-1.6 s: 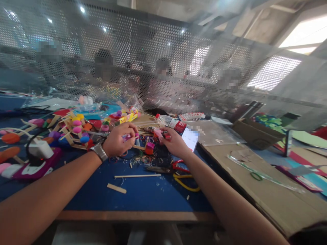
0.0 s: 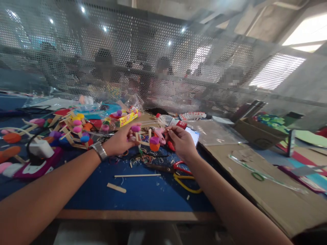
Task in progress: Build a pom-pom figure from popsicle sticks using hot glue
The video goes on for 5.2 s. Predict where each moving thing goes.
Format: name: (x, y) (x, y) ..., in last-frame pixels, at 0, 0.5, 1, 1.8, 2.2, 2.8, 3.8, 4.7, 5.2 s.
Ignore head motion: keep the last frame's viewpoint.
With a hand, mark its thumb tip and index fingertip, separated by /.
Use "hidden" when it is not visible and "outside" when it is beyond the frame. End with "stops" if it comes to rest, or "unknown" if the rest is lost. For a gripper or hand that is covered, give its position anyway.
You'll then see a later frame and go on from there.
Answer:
pom-pom and popsicle stick figure: (145, 138) (143, 159) (142, 155) (141, 158) stops
short wooden stick piece: (165, 132) (152, 150) (149, 152) (145, 154) (145, 154) (144, 155) hidden hidden hidden
left hand: (140, 143)/(142, 127) (141, 156)/(151, 145) (140, 153)/(148, 137) (139, 156)/(147, 143) (140, 155)/(147, 143) (139, 155)/(147, 144) stops
right hand: (165, 130)/(165, 131) (154, 151)/(152, 149) (150, 154)/(153, 150) (146, 158)/(152, 155) (147, 156)/(145, 154) (148, 155)/(142, 155) (147, 158)/(137, 154) (148, 154)/(140, 150) (147, 155)/(140, 154)

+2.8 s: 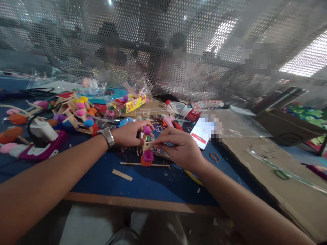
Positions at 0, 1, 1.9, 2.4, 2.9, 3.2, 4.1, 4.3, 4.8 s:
pom-pom and popsicle stick figure: (147, 146) (146, 146) (146, 146) (146, 146) (146, 146) (146, 146) (149, 143) (153, 130) (154, 126)
left hand: (145, 143)/(153, 131) (145, 143)/(153, 132) (145, 144)/(153, 134) (144, 143)/(153, 133) (143, 143)/(153, 133) (143, 143)/(152, 133) (145, 141)/(152, 130) (147, 131)/(148, 124) (147, 131)/(145, 125)
right hand: (155, 143)/(149, 143) (154, 146)/(143, 142) (156, 142)/(147, 138) (154, 143)/(147, 142) (154, 143)/(147, 143) (154, 143)/(146, 143) (173, 127)/(164, 119) (182, 120)/(165, 119) (160, 135)/(161, 122)

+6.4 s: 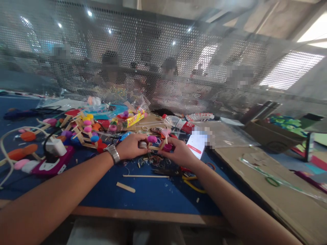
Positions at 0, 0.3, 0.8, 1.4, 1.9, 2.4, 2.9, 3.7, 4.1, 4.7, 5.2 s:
pom-pom and popsicle stick figure: (156, 144) (156, 146) (156, 147) (156, 144) (155, 139) (158, 126) (104, 132) (133, 125) (148, 130) (146, 138) (135, 127)
left hand: (150, 150)/(148, 147) (149, 151)/(147, 149) (152, 150)/(151, 146) (150, 147)/(150, 143) (151, 146)/(148, 139) (150, 151)/(150, 145) (155, 158)/(151, 155) (155, 146)/(153, 148) (151, 135)/(149, 144) (151, 131)/(146, 139) (136, 120)/(134, 131)
right hand: (158, 151)/(160, 150) (157, 152)/(160, 151) (157, 150)/(160, 145) (156, 150)/(157, 143) (158, 149)/(161, 138) (163, 137)/(167, 131) (114, 141)/(118, 130) (139, 108)/(139, 111) (152, 114)/(150, 117) (144, 123)/(143, 123) (138, 138)/(141, 131)

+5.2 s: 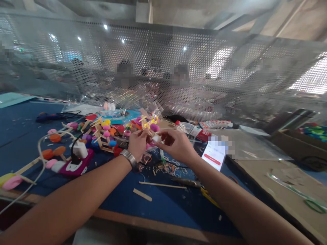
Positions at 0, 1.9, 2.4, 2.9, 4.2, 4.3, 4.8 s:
pom-pom and popsicle stick figure: (152, 133) (111, 154) (111, 155) (108, 151) stops
right hand: (154, 143)/(157, 137) (121, 163)/(126, 160) (119, 165)/(125, 160) (143, 149)/(142, 148) (173, 155)/(176, 157) (171, 153)/(180, 160) (178, 152)/(171, 153)

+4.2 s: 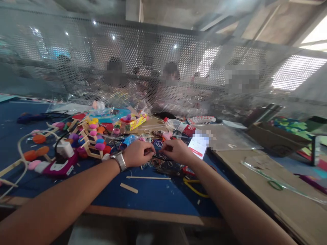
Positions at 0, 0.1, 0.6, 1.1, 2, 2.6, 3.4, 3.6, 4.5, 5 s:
thin wooden skewer: (149, 178) (149, 178) (149, 178) (149, 178) (145, 177) (152, 171) (158, 151) (159, 151) (164, 139) (161, 138)
flat popsicle stick: (129, 188) (129, 188) (129, 188) (129, 188) (129, 188) (129, 188) (129, 188) (129, 188) (135, 191) (137, 184)
left hand: (152, 154)/(153, 155) (152, 153)/(152, 155) (154, 150)/(143, 155) (149, 146)/(151, 148) (150, 148)/(153, 150) (151, 151)/(154, 155) (158, 151)/(150, 152) (159, 152)/(154, 151) (154, 143)/(150, 146) (152, 141)/(150, 147)
right hand: (160, 151)/(163, 153) (158, 150)/(167, 155) (165, 148)/(158, 149) (163, 144)/(161, 145) (161, 178)/(157, 180) (164, 175)/(163, 176) (152, 173)/(153, 174) (137, 198)/(138, 190) (139, 195)/(140, 194) (146, 185)/(144, 187)

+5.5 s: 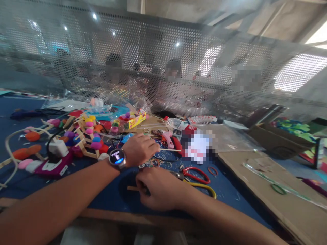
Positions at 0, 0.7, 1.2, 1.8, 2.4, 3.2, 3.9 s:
thin wooden skewer: (166, 150) (166, 149) (166, 148) (167, 149) (165, 145) (154, 122) (161, 137)
flat popsicle stick: (135, 189) (135, 188) (132, 192) (132, 199) (132, 204) (142, 160) (157, 140)
left hand: (159, 149)/(155, 149) (161, 149)/(157, 148) (160, 148)/(156, 149) (160, 148)/(157, 149) (156, 145)/(154, 147) (144, 133)/(146, 137) (151, 142)/(152, 145)
right hand: (143, 193)/(142, 192) (141, 190)/(137, 189) (134, 191)/(131, 190) (136, 201)/(135, 201) (137, 206)/(133, 206) (140, 155)/(143, 152) (153, 140)/(154, 137)

